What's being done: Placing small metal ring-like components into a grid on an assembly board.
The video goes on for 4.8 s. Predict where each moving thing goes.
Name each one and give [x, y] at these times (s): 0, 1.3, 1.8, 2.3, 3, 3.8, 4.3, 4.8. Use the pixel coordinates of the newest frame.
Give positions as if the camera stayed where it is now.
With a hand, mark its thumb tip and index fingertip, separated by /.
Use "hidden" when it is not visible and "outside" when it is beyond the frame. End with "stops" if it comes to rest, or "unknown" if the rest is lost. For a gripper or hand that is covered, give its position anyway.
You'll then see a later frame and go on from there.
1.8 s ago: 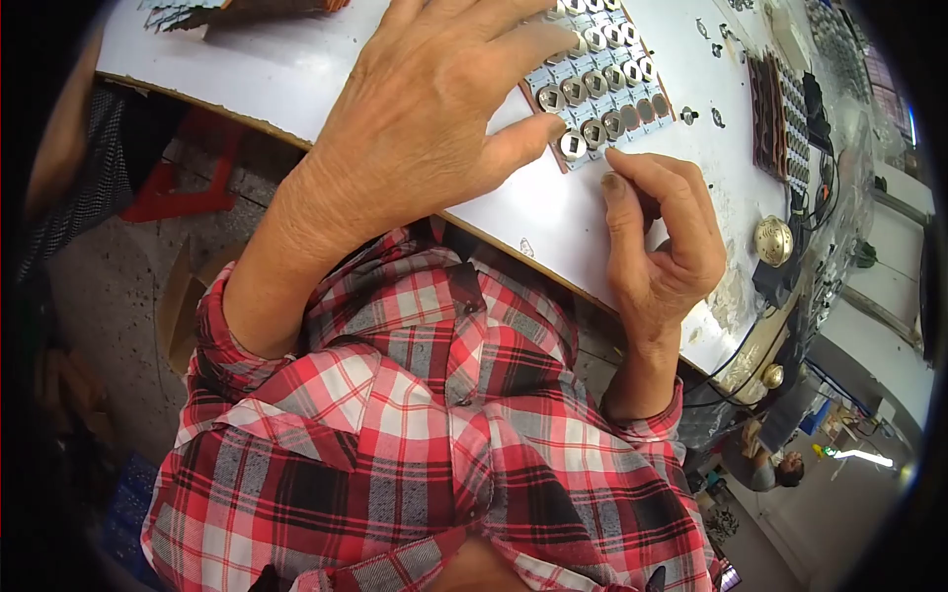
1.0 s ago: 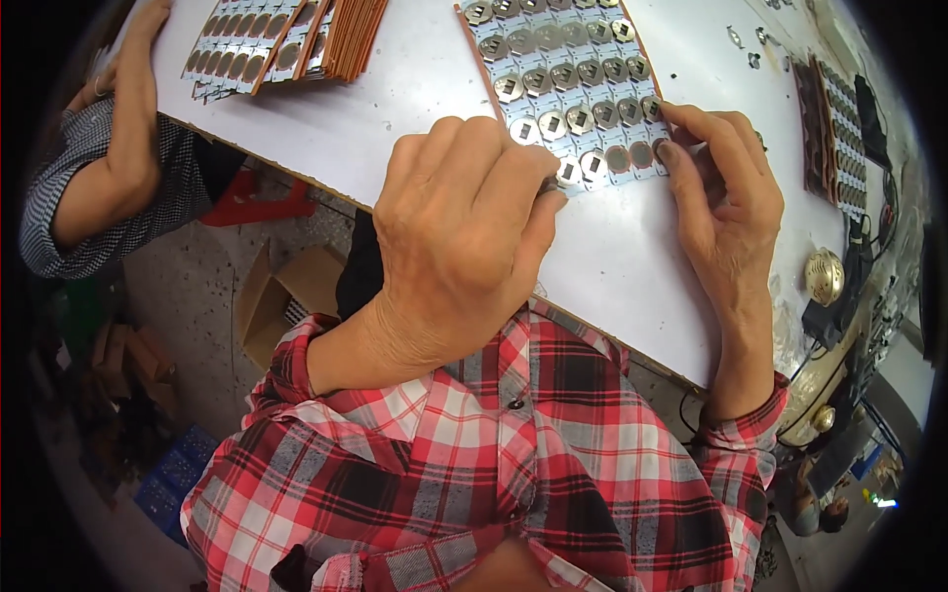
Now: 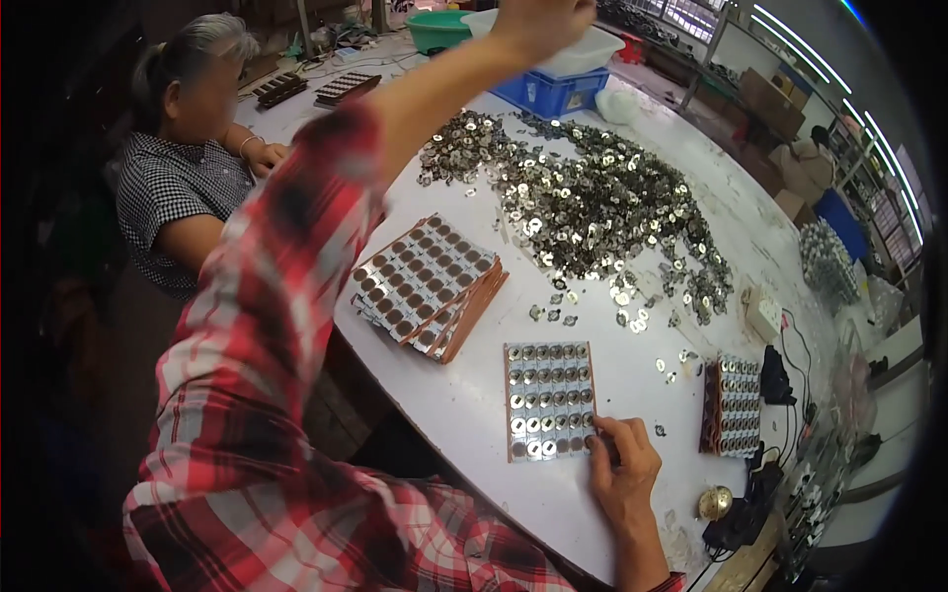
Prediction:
small metal ring: [659, 431] [631, 435] [624, 437] [552, 447] [478, 451] [420, 449] [420, 449] [425, 465]
left hand: [590, 9]/[579, 5] [498, 430]/[515, 408] [508, 432]/[528, 407] [527, 449]/[539, 441] [392, 446]/[416, 444] [332, 399]/[354, 398] [416, 430]/[414, 412] [417, 464]/[433, 462]
right hand: [600, 440]/[601, 422] [631, 443]/[634, 434] [636, 433]/[623, 435] [574, 462]/[581, 441] [505, 537]/[498, 537] [473, 494]/[471, 492] [470, 494]/[472, 482] [467, 512]/[469, 497]

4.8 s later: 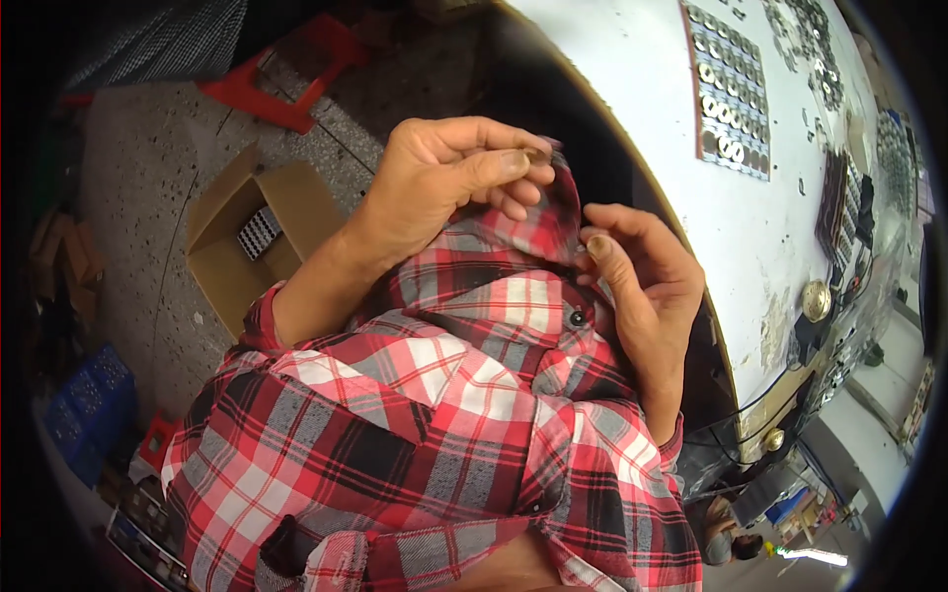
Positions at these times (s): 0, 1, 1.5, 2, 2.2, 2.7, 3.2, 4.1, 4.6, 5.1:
small metal ring: [536, 154] [724, 162] [703, 160] [700, 154] [703, 158] stops
small metal ring: [801, 186] [801, 186] [801, 186] [801, 186] [801, 186] [794, 188] [752, 187] [773, 158] [738, 149] [737, 155]
left hand: [520, 153]/[541, 151] [663, 142]/[718, 93] [659, 124]/[709, 76] [641, 115]/[690, 66] [642, 122]/[694, 73] [656, 146]/[718, 101] [713, 188]/[760, 157] [720, 152]/[730, 116] [697, 146]/[732, 111] [682, 160]/[727, 124]
right hand: [592, 240]/[590, 213] [738, 170]/[741, 153] [713, 171]/[717, 158] [707, 166]/[714, 150] [710, 172]/[713, 155] [802, 201]/[800, 181] [777, 190]/[776, 162] [785, 160]/[764, 136] [750, 154]/[744, 142] [741, 158]/[737, 146]

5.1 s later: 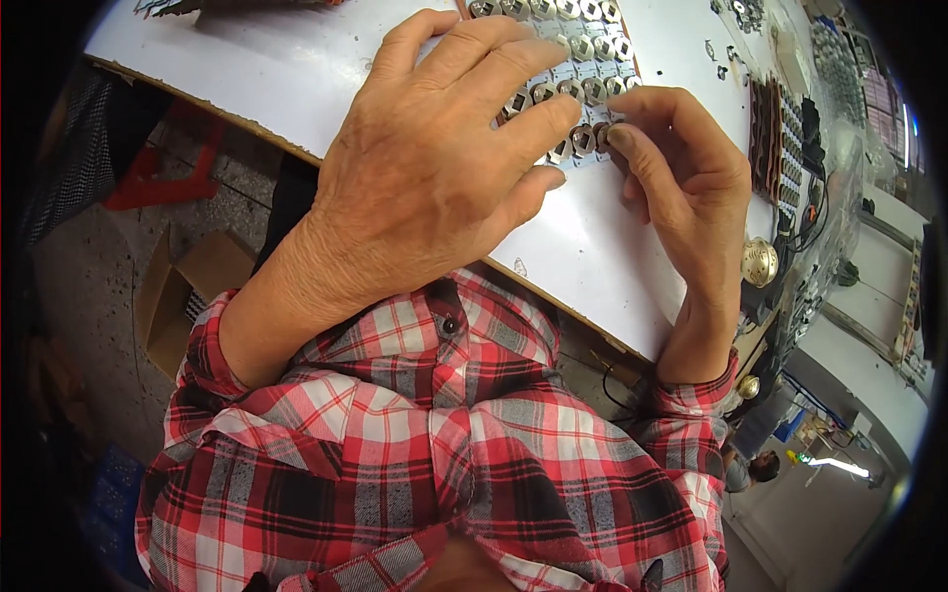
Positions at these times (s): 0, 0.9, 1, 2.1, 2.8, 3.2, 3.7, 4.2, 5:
small metal ring: [721, 71] [724, 73] [722, 73] [645, 136] [623, 136] stops
small metal ring: [709, 50] [709, 50] [709, 50] [709, 50] [709, 50] [709, 50] [698, 81] [641, 154] [623, 175]
left hand: [523, 169]/[573, 106] [511, 188]/[564, 127] [511, 188]/[565, 128] [506, 181]/[565, 121] [514, 180]/[568, 118] [511, 183]/[567, 119] [506, 184]/[564, 126] unknown
right hand: [617, 134]/[610, 118] [721, 87]/[720, 73] [724, 84]/[723, 73] [661, 132]/[656, 112] [625, 145]/[625, 130] [652, 125]/[650, 108] [714, 98]/[709, 90] [660, 138]/[656, 155] [632, 172]/[639, 159]

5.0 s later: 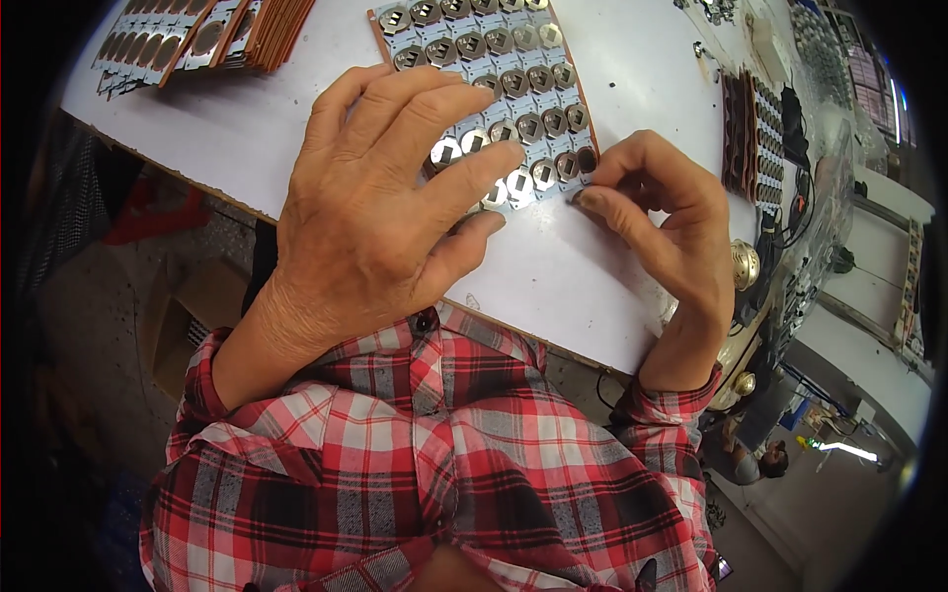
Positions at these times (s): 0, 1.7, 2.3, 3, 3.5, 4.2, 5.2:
light blue assembly board filled with metal rings: [489, 98] [489, 98] [512, 115] [515, 109] [771, 140] stops
light blue assembly board with brown pads: [156, 22] [156, 22] [156, 22] [156, 22] [156, 22] outside [573, 188]
small metal ring: [544, 175] hidden [547, 218] hidden hidden hidden hidden
small metal ring: [566, 166] [566, 166] [565, 209] hidden hidden hidden hidden
small metal ring: [581, 197] [593, 165] [591, 204] hidden hidden hidden hidden
small metal ring: hidden hidden hidden hidden hidden [700, 50] [714, 126]
left hand: [458, 214]/[509, 153] [506, 198]/[555, 149] [496, 179]/[511, 77] [240, 115]/[210, 38] unknown
right hand: [590, 192]/[599, 177] [606, 163]/[601, 149] [485, 212]/[622, 81] [497, 193]/[613, 78] [751, 158]/[809, 156] [700, 75]/[720, 62] [724, 133]/[710, 122]

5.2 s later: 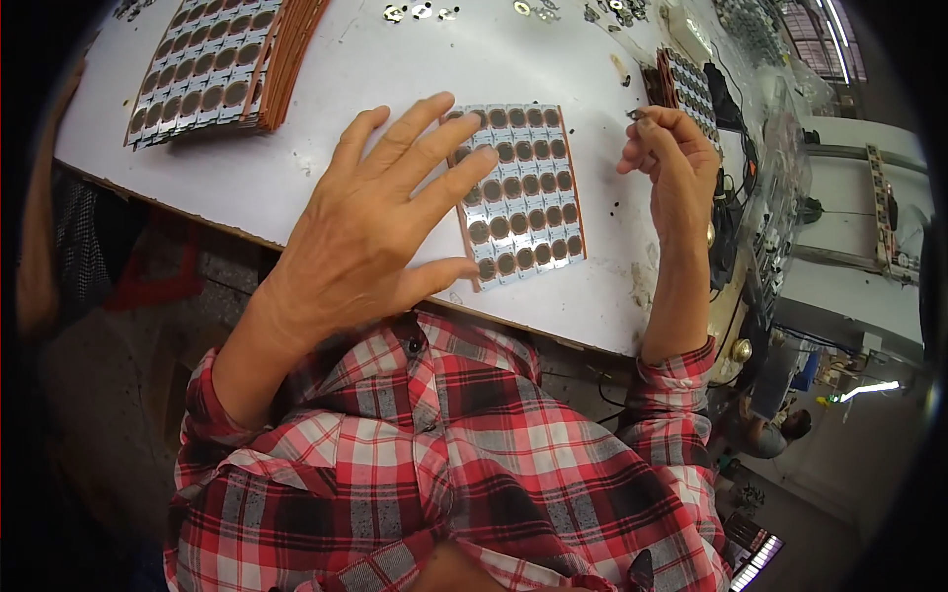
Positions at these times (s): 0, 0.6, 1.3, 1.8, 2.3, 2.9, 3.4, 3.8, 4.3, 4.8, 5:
light blue assembly board with brown pads: [515, 189] [503, 197] [503, 197] [503, 197] [503, 197] [503, 197] [503, 197] [503, 197] [503, 197] [469, 200] [468, 204]
small metal ring: [635, 114] [601, 65] [474, 156] [494, 149] [483, 130] [473, 135] [464, 138] [422, 159] [422, 159] [393, 168] [383, 171]
handful of small metal rings: hidden hidden hidden hidden hidden hidden hidden hidden outside [612, 23] [585, 102]
left hand: [460, 256]/[480, 167] [478, 286]/[487, 189] [448, 173]/[443, 167] [449, 180]/[439, 170] [509, 295]/[498, 232] [516, 300]/[509, 226] [519, 297]/[510, 223] [504, 313]/[479, 229] [499, 299]/[475, 228] [495, 287]/[451, 234] [495, 277]/[443, 232]
right hand: [647, 118]/[634, 112] [616, 70]/[602, 67] [511, 138]/[492, 134] [510, 139]/[496, 117] [500, 128]/[495, 108] [496, 135]/[487, 118] [487, 138]/[472, 126] [502, 99]/[496, 74] outside [607, 43]/[596, 21] [595, 60]/[583, 31]

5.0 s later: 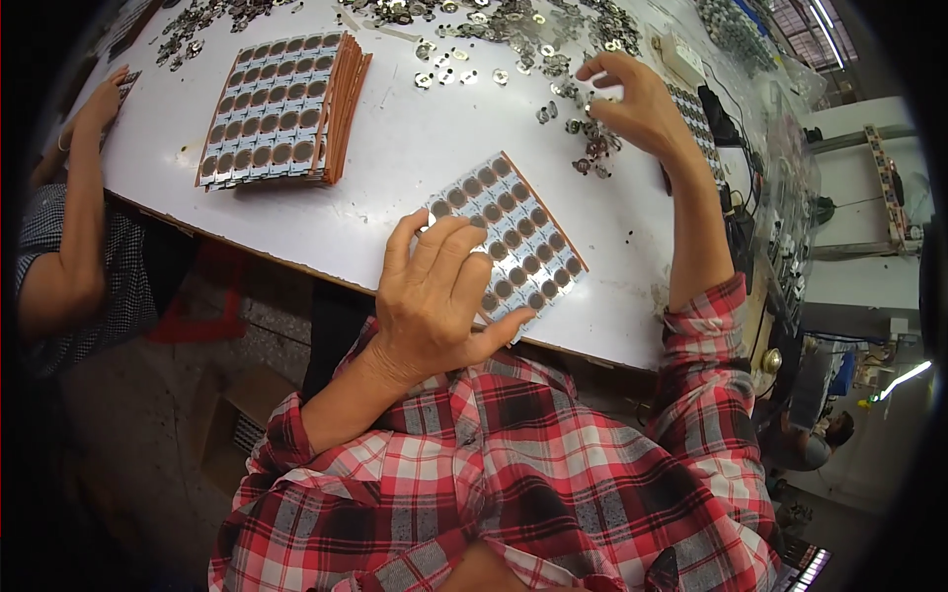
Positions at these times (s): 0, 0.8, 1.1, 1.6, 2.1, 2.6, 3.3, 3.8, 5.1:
light blue assembly board with brown pads: [501, 244] [501, 245] [501, 245] [501, 245] [501, 245] [501, 245] [501, 245] [497, 250] [515, 257]
small metal ring: [427, 219] hidden hidden hidden hidden hidden hidden [428, 221] [461, 217]
handful of small metal rings: [594, 145] [609, 195] stops
small metal ring: hidden hidden hidden hidden hidden hidden [634, 166] [634, 170] [475, 205]
right hand: [600, 105]/[587, 78] [652, 172]/[649, 167] [650, 177]/[637, 158] [631, 156]/[625, 132] [646, 148]/[640, 131] [647, 100]/[640, 94] [662, 173]/[654, 161] [639, 165]/[639, 157] [487, 208]/[476, 196]

